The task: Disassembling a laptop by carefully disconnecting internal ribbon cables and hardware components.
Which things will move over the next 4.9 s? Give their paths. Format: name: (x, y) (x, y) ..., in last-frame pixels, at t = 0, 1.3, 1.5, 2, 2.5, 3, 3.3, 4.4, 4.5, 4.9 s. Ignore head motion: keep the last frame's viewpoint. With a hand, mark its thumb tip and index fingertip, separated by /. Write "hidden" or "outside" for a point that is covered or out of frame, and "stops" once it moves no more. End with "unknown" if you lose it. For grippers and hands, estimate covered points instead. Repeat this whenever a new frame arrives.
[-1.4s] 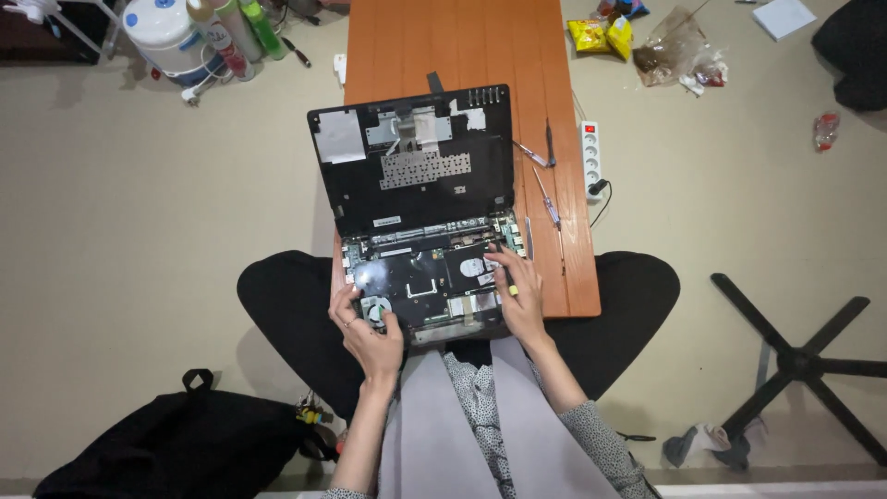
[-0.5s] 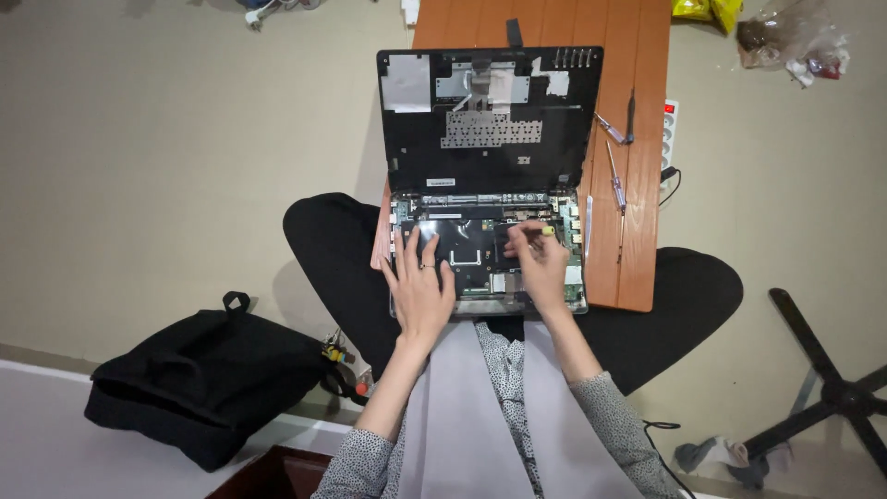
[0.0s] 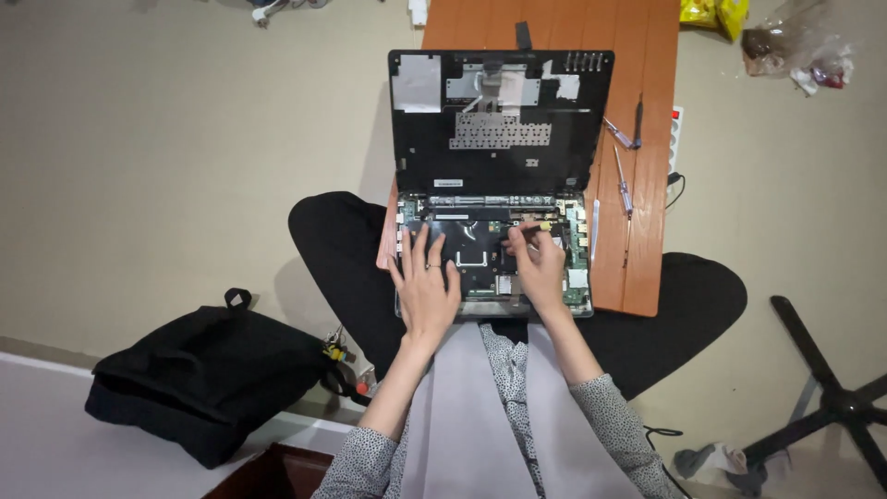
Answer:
black screwdriver with yellow cap: (532, 229) (509, 225) (511, 226) (515, 223) (522, 224) (515, 225) (503, 219) (456, 200) (457, 199) (445, 204)
left hand: (449, 265)/(443, 238) (424, 275)/(415, 230) (415, 278)/(405, 233) (411, 278)/(391, 237) (434, 266)/(421, 236) (441, 265)/(432, 229) (448, 264)/(431, 227) stops
right hand: (513, 231)/(514, 230) (491, 227)/(491, 223) (493, 227)/(492, 226) (499, 225)/(497, 225) (505, 221)/(501, 218) (496, 224)/(495, 221) (481, 219)/(482, 214) (445, 207)/(447, 206) (445, 206)/(448, 205) (435, 212)/(439, 206)

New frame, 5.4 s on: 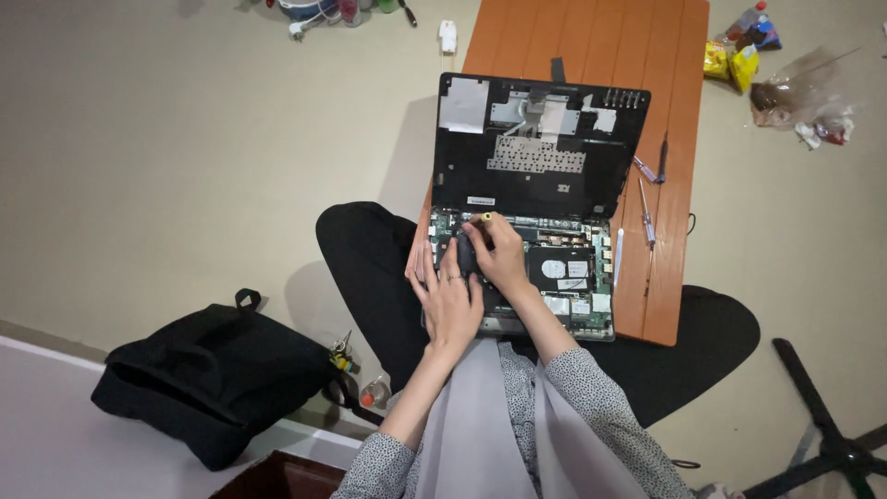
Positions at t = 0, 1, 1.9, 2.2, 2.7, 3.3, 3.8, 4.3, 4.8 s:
black screwdriver with yellow cap: (478, 222) (478, 221) (474, 215) (476, 215) (482, 212) (488, 214) (490, 238) (479, 244) (488, 251)
right hand: (465, 226)/(469, 223) (468, 225)/(466, 231) (469, 230)/(473, 234) (466, 229)/(469, 229) (471, 233)/(468, 223) (472, 231)/(471, 227) (476, 240)/(471, 235) stops

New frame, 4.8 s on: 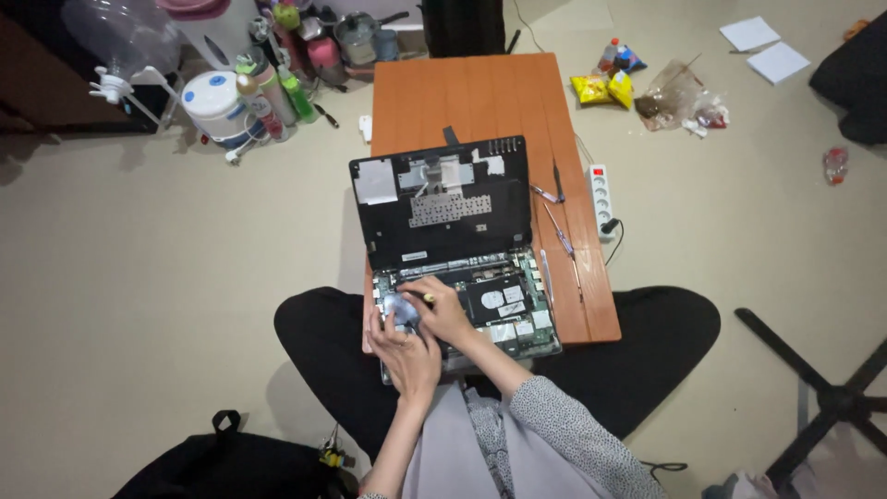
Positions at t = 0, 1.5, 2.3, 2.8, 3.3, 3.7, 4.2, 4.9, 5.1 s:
black screwdriver with yellow cap: (421, 297) (489, 317) (685, 360) (743, 438) outside (873, 353) (643, 242) (645, 252) (655, 240)
left hand: (423, 324)/(394, 309) (411, 315)/(389, 298) (410, 305)/(386, 294) (410, 308)/(386, 299) (404, 302)/(369, 293) (404, 301)/(371, 300) (397, 305)/(369, 306) (404, 324)/(374, 324) (407, 327)/(375, 328)
right hand: (406, 294)/(401, 288) (485, 306)/(482, 294) (669, 345)/(650, 328) (744, 425)/(728, 404) outside/(872, 494) (800, 325)/(803, 302) (626, 230)/(616, 226) (638, 241)/(624, 232) (651, 230)/(636, 221)

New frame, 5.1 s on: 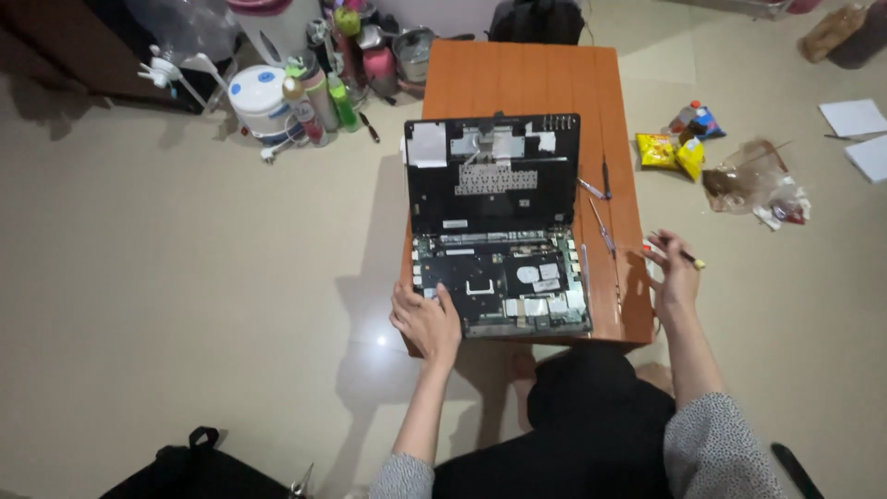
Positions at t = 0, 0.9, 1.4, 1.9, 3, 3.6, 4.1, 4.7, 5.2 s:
black screwdriver with yellow cap: (682, 254) (671, 253) (484, 220) (462, 232) (464, 236) (459, 234) (456, 238) stops
left hand: (438, 288)/(408, 284) (456, 298)/(419, 288) (460, 303)/(426, 293) (463, 307)/(432, 294) (465, 314)/(438, 296) (465, 316)/(433, 297) (446, 303)/(425, 283) (448, 260)/(445, 256) (447, 261)/(446, 257)
right hand: (679, 243)/(666, 235) (663, 256)/(660, 260) (466, 220)/(465, 216) (450, 236)/(448, 235) (449, 238)/(453, 247) (450, 240)/(450, 243) (450, 245)/(452, 242) stops

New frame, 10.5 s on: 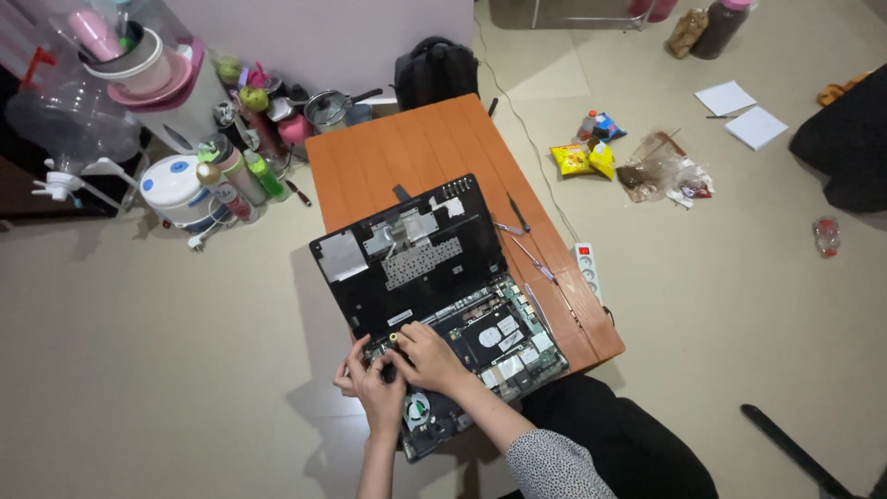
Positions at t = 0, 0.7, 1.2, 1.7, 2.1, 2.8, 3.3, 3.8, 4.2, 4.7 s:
left hand: (397, 359)/(394, 359) (399, 361)/(392, 360) (399, 359)/(394, 359) (399, 360)/(397, 360) (398, 359)/(393, 365) (398, 361)/(391, 366) (396, 355)/(391, 366) (401, 364)/(388, 351) (392, 371)/(373, 347) (385, 366)/(367, 348)

